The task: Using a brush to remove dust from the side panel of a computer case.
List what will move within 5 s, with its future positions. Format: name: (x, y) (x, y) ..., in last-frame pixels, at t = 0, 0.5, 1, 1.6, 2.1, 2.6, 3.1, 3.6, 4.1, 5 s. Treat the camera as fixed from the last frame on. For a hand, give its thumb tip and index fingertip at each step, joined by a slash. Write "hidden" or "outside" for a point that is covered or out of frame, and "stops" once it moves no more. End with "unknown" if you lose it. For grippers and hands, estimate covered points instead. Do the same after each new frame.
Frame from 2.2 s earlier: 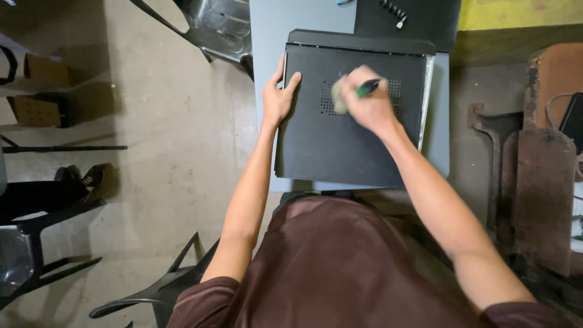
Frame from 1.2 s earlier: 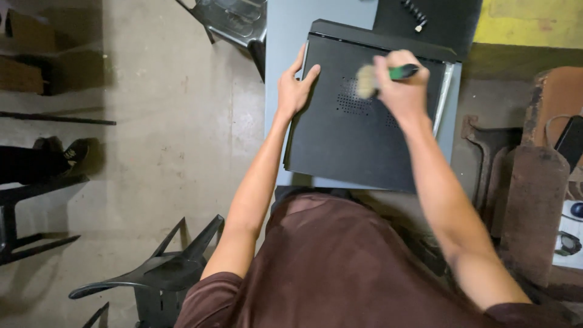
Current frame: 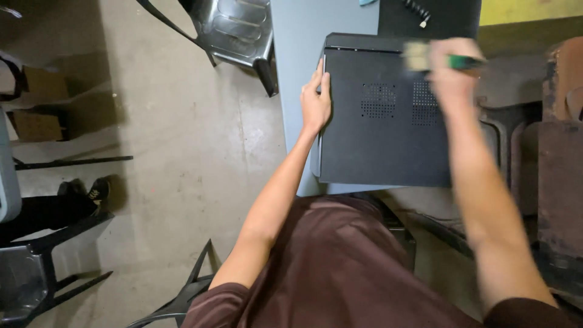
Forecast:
green-handled paintbrush: (442, 60) (397, 82) (440, 77) (464, 65) (455, 68) (453, 117) (449, 142) (360, 148) (431, 142) (371, 55)
left hand: (326, 76)/(323, 60) (348, 80)/(324, 57) (347, 78)/(325, 55) (348, 76)/(328, 54) (345, 77)/(324, 56) (346, 76)/(323, 57) (344, 78)/(323, 55) (342, 77)/(321, 56) (343, 77)/(322, 57) (339, 71)/(323, 56)
right hand: (437, 43)/(434, 52) (381, 85)/(382, 80) (434, 67)/(433, 65) (453, 55)/(463, 71) (446, 59)/(457, 73) (446, 104)/(454, 120) (440, 131)/(452, 153) (345, 139)/(351, 156) (417, 124)/(419, 141) (376, 33)/(370, 52)

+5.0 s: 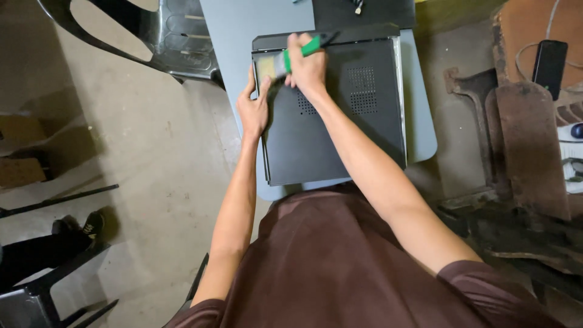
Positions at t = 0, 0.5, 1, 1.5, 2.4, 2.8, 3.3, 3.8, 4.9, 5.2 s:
green-handled paintbrush: (293, 56) (292, 69) (292, 52) (284, 52) (280, 53) (280, 91) (339, 91) (331, 72) (354, 48) (387, 22)
left hand: (267, 77)/(252, 64) (270, 76)/(253, 62) (268, 76)/(252, 62) (272, 77)/(253, 62) (259, 76)/(255, 62) (248, 77)/(258, 62) (270, 80)/(250, 64) (298, 90)/(257, 59) (319, 95)/(286, 68) (319, 95)/(285, 67)
right hand: (291, 35)/(291, 53) (301, 44)/(302, 61) (308, 24)/(302, 42) (296, 20)/(293, 41) (271, 36)/(283, 49) (273, 78)/(283, 87) (335, 77)/(341, 85) (324, 75)/(322, 67) (359, 46)/(359, 36) (380, 15)/(386, 25)

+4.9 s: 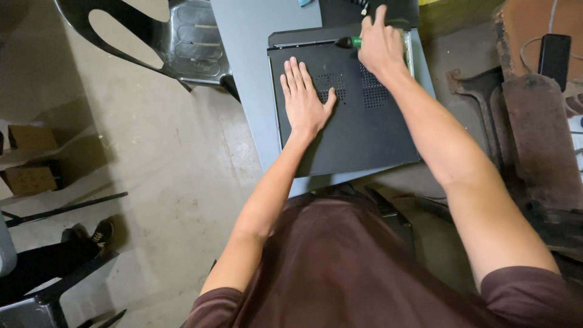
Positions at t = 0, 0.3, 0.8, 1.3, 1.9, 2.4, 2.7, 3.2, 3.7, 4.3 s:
green-handled paintbrush: (364, 43) (397, 14) (396, 25) (388, 45) (393, 52) (405, 111) (413, 65) (419, 82) (401, 144) (412, 130)
right hand: (369, 40)/(369, 31) (391, 7)/(397, 17) (389, 14)/(388, 19) (380, 40)/(389, 43) (383, 47)/(397, 54) (394, 99)/(400, 115) (404, 50)/(413, 66) (405, 66)/(420, 77) (381, 137)/(392, 151) (399, 121)/(416, 132)

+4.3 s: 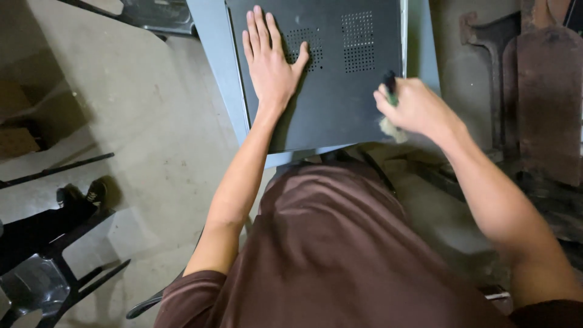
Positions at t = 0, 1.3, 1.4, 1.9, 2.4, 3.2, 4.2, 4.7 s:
green-handled paintbrush: (392, 105) (375, 30) (384, 9) outside (358, 8) (367, 0) outside outside
left hand: (305, 40)/(267, 12) (306, 40)/(267, 11) (306, 40)/(267, 12) (305, 40)/(267, 11) (270, 25)/outside stops
right hand: (378, 93)/(396, 108) (357, 37)/(365, 36) (379, 1)/(378, 4) outside (343, 9)/outside outside outside outside

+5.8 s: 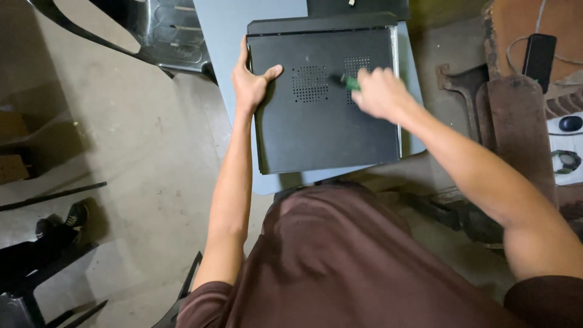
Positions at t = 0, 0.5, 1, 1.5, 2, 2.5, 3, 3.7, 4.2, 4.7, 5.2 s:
green-handled paintbrush: (359, 86) (366, 65) (380, 65) (375, 119) (400, 112) (389, 112) (398, 119) (383, 122) (291, 140) (286, 51) (278, 56)
left hand: (281, 67)/(244, 35) (281, 67)/(243, 37) (280, 68)/(246, 36) (283, 66)/(248, 42) (284, 65)/(248, 40) (283, 64)/(245, 39) (285, 65)/(248, 39) (284, 64)/(264, 59) (282, 63)/(266, 59) (242, 49)/(249, 39) (240, 50)/(250, 36)
right hand: (356, 91)/(368, 85) (361, 68)/(371, 64) (373, 62)/(380, 68) (368, 121)/(380, 127) (384, 105)/(384, 115) (378, 109)/(383, 113) (386, 120)/(393, 138) (368, 122)/(355, 123) (280, 131)/(273, 138) (282, 41)/(275, 48) (274, 42)/(267, 49)

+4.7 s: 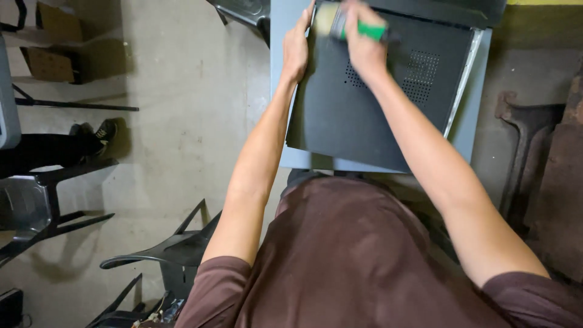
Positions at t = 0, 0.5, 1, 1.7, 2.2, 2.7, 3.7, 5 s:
green-handled paintbrush: (351, 26) (341, 29) (330, 89) (335, 22) (481, 41) (451, 23) (455, 32) (447, 64)
left hand: (306, 10)/(316, 2) (304, 11)/outside (303, 14)/(318, 3) (306, 15)/outside (344, 23)/(303, 2) (349, 30)/(318, 42) (351, 29)/(320, 45) (349, 30)/(319, 48)
right hand: (351, 14)/(341, 19) (342, 12)/(332, 19) (321, 77)/(312, 84) (323, 20)/(329, 10) (469, 29)/(478, 36) (450, 33)/(454, 24) (451, 45)/(454, 46) (443, 75)/(447, 81)

